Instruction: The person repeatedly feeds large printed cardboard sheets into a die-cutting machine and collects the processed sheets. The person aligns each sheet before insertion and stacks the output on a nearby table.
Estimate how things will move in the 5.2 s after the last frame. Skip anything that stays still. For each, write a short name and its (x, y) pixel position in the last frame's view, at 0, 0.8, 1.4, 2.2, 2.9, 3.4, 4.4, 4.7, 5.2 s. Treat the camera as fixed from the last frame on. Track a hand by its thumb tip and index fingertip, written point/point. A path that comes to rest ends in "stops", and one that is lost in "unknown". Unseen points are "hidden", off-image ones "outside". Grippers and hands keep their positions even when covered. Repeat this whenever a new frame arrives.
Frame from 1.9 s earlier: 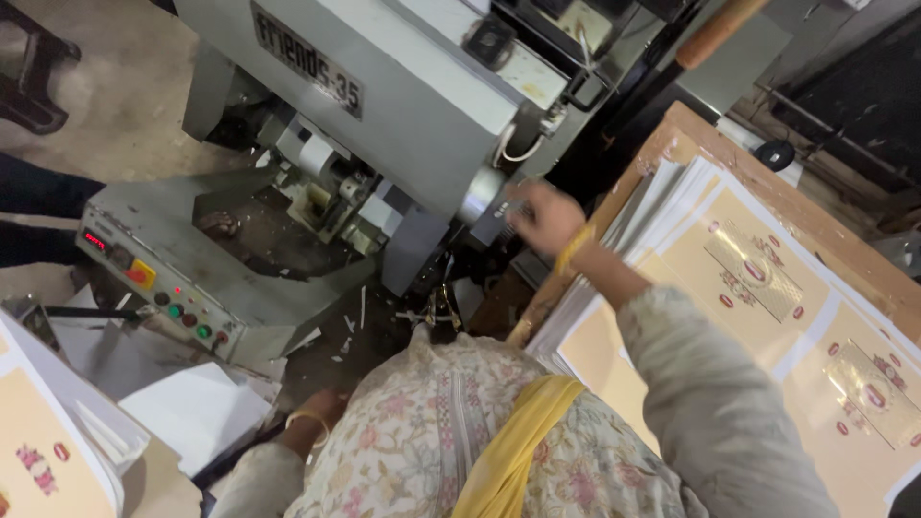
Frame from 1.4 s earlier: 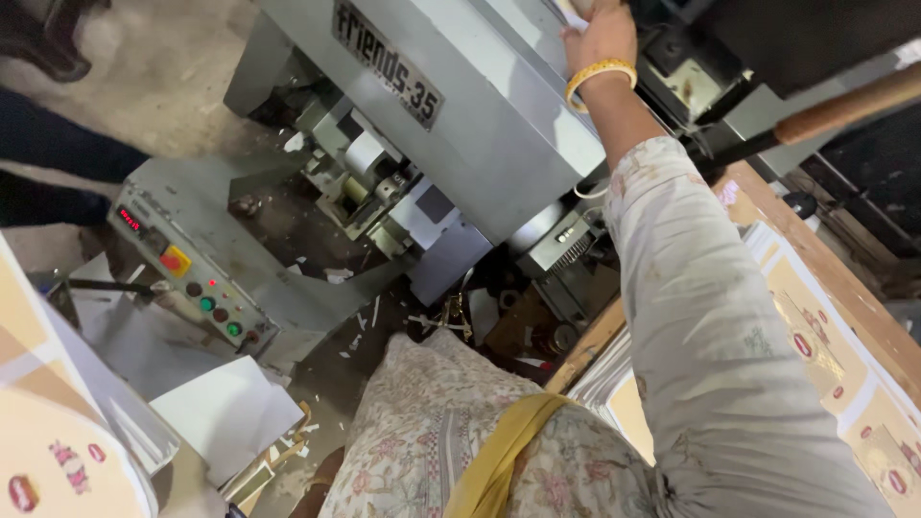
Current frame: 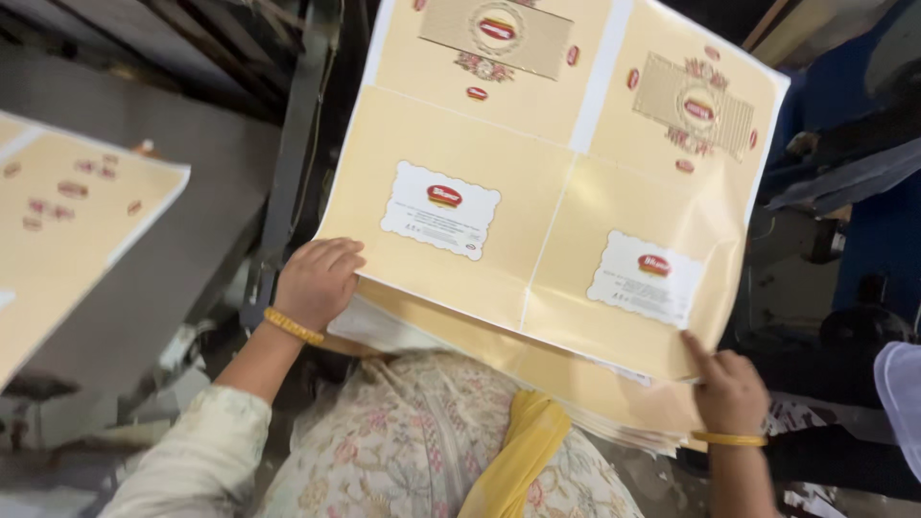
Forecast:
cream printed cardboard sheet: (561, 161) (528, 239) (482, 167) (482, 167) hidden hidden hidden hidden hidden
cream printed cardboard sheet: (58, 230) (34, 57) outside (61, 101) (603, 322) (591, 325) (581, 294) (530, 286) (530, 286)
left hand: (352, 271)/(358, 263) (362, 325)/(375, 302) (200, 418)/(199, 408) (121, 255)/(38, 204) (410, 330)/(428, 319) (413, 360)/(418, 320) (403, 366)/(410, 326) (366, 375)/(360, 317) (239, 426)/(239, 422)
right hand: (710, 370)/(688, 333) (587, 331)/(604, 298) outside (368, 116)/(315, 90) (696, 440)/(697, 406) (699, 439)/(694, 414) (696, 427)/(702, 431) (722, 441)/(735, 435) (341, 357)/(333, 327)

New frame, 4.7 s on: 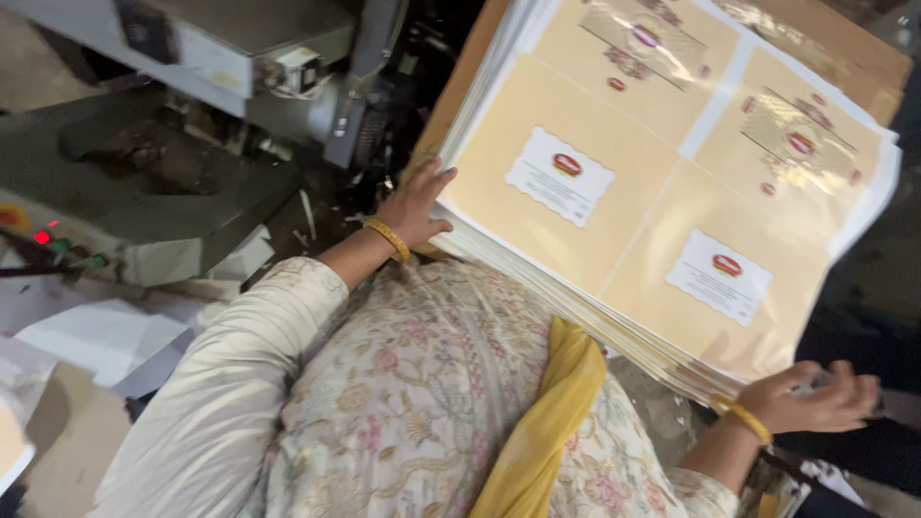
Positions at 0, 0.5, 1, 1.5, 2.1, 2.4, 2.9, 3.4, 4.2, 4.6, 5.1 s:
cream printed cardboard sheet: outside outside outside outside outside outside outside outside outside (666, 118) (644, 136)
left hand: (449, 228)/(453, 169) (316, 262)/(315, 261) (268, 299)/(262, 296) (269, 276)/(273, 275) (267, 286)/(276, 275) (274, 290)/(277, 283) (292, 300)/(294, 295) (282, 266)/(280, 260) (355, 77)/(369, 61) (412, 163)/(432, 154) (421, 206)/(428, 166)
right hand: (818, 367)/(831, 367) (432, 200)/(429, 167) (419, 194)/(420, 175) (446, 216)/(435, 205) (443, 221)/(439, 206) (393, 82)/(386, 64) outside outside (832, 258)/(827, 216) (723, 355)/(729, 316) (692, 264)/(706, 251)

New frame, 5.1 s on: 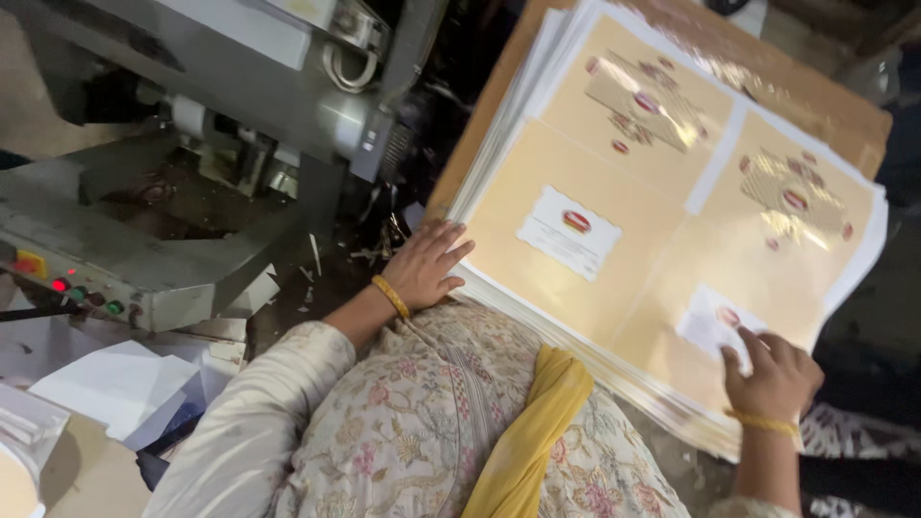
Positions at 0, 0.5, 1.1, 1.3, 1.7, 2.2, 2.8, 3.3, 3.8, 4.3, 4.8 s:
cream printed cardboard sheet: (684, 230) (650, 233) stops
left hand: (459, 282)/(465, 242) (282, 341)/(278, 334) (294, 289)/(298, 287) (304, 285)/(304, 281) (305, 283)/(301, 282) (312, 341)/(311, 336) (313, 339)/(314, 340) (310, 338)/(306, 342) (99, 375)/(88, 383) (303, 328)/(308, 317) (276, 346)/(278, 346)
right hand: (726, 341)/(740, 329) (468, 293)/(466, 257) (468, 296)/(469, 263) (467, 296)/(466, 262) (480, 274)/(471, 246) (477, 251)/(461, 240) (473, 245)/(458, 234) (476, 248)/(461, 238) (471, 243)/(457, 235) (484, 251)/(465, 243) (468, 261)/(457, 241)

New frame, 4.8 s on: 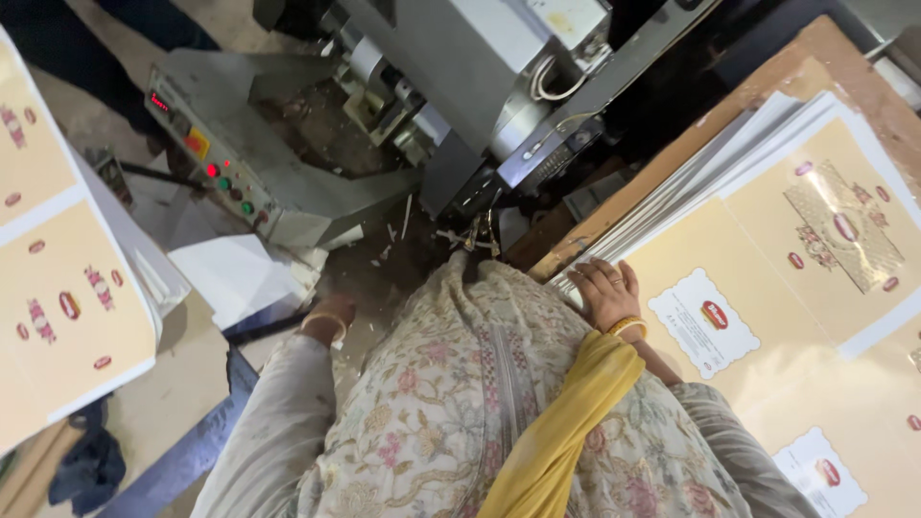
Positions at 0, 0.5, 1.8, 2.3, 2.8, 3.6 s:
left hand: (352, 310)/(352, 309) (409, 306)/(410, 298) (351, 304)/(352, 300) (377, 348)/(376, 342) (420, 251)/(424, 229) (639, 301)/(640, 296)
right hand: (574, 297)/(571, 274) (571, 303)/(576, 275) (595, 168)/(608, 123) unknown

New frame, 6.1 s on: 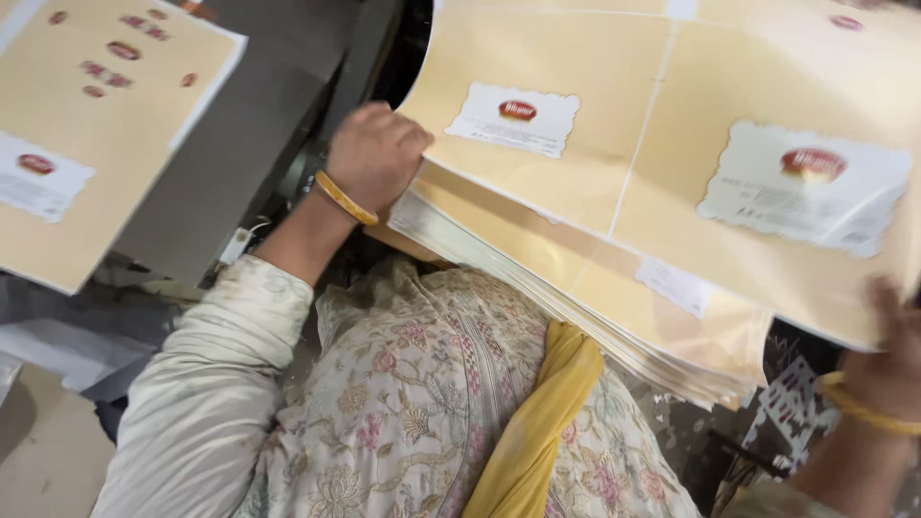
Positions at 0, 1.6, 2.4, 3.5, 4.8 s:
cream printed cardboard sheet: (662, 94) (514, 200) (514, 200) hidden hidden
cream printed cardboard sheet: (94, 122) hidden outside (692, 143) (635, 64)
left hand: (421, 140)/(427, 140) (280, 310)/(281, 300) (197, 81)/outside (469, 223)/(477, 199) (259, 261)/(256, 246)

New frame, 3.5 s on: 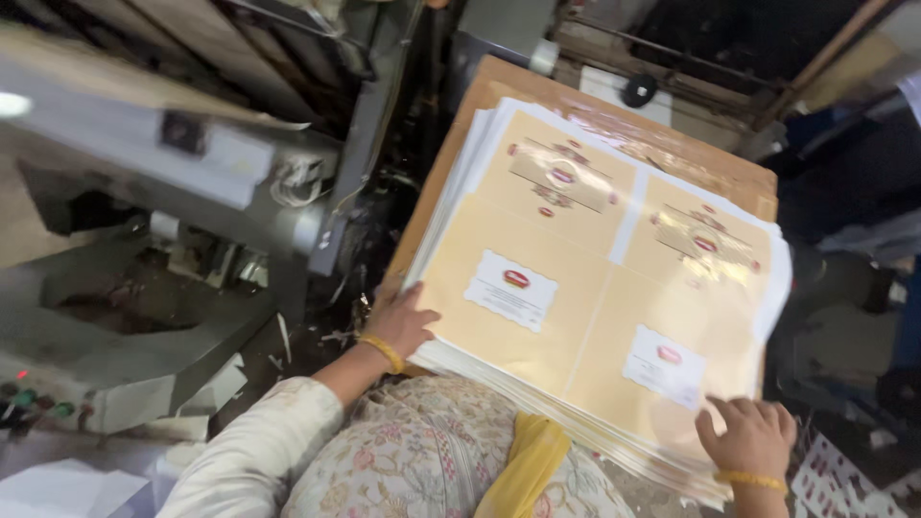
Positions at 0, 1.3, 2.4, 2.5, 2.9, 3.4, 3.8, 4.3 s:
cream printed cardboard sheet: (612, 273) (543, 216) hidden hidden hidden hidden hidden hidden
cream printed cardboard sheet: (101, 72) (131, 48) (613, 283) (611, 281) (620, 289) stops
cream printed cardboard sheet: hidden (249, 235) (249, 235) (249, 235) (249, 235) (249, 235) outside (51, 64)
left hand: (432, 340)/(440, 317) (226, 383)/(225, 369) (408, 340)/(422, 313) (407, 348)/(416, 311) (410, 369)/(418, 324) (253, 409)/(249, 392) (267, 427)/(266, 413) (216, 289)/(175, 245)
right hand: (701, 411)/(706, 396) (235, 48)/(230, 43) (694, 477)/(713, 454) (695, 469)/(713, 460) (570, 338)/(575, 322) (288, 74)/(275, 16) (264, 42)/(287, 11) (350, 82)/(338, 68)

